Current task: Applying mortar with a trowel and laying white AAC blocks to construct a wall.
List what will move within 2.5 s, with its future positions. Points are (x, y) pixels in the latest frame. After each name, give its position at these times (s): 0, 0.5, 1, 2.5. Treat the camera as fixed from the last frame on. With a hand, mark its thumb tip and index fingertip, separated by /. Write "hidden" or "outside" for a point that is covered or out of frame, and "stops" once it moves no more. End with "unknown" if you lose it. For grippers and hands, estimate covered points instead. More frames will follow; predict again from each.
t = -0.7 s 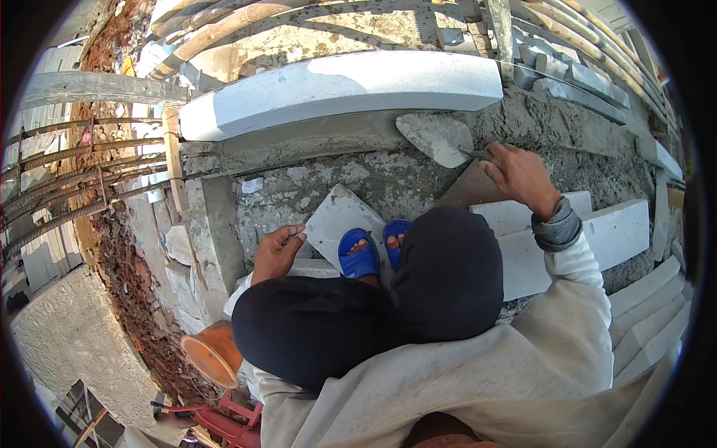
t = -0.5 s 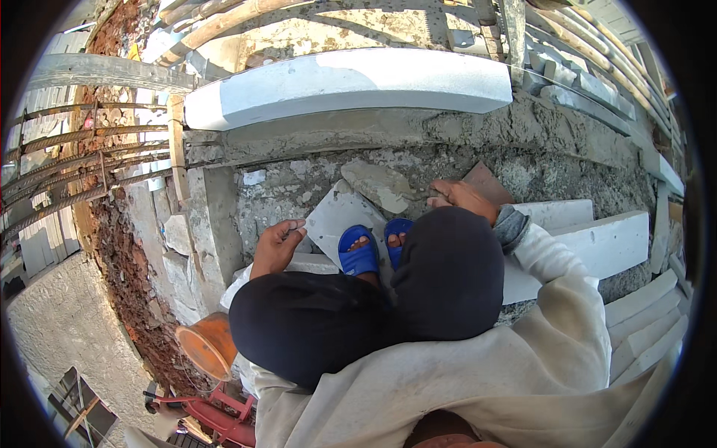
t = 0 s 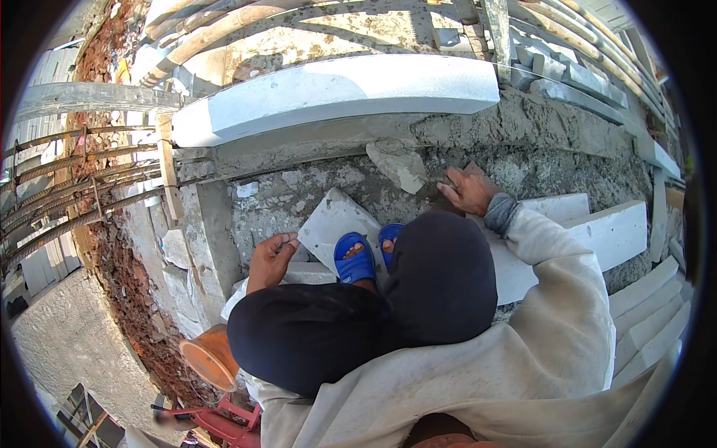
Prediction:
metal masonry trowel with wooden handle: (406, 170) (421, 153) (438, 148) (566, 144)
left hand: (295, 244)/(295, 239) (298, 239)/(298, 233) (299, 238)/(300, 232) (310, 155)/(308, 142)
right hand: (442, 187)/(449, 179) (468, 163)/(471, 151) (480, 171)/(487, 163) (555, 178)/(544, 182)

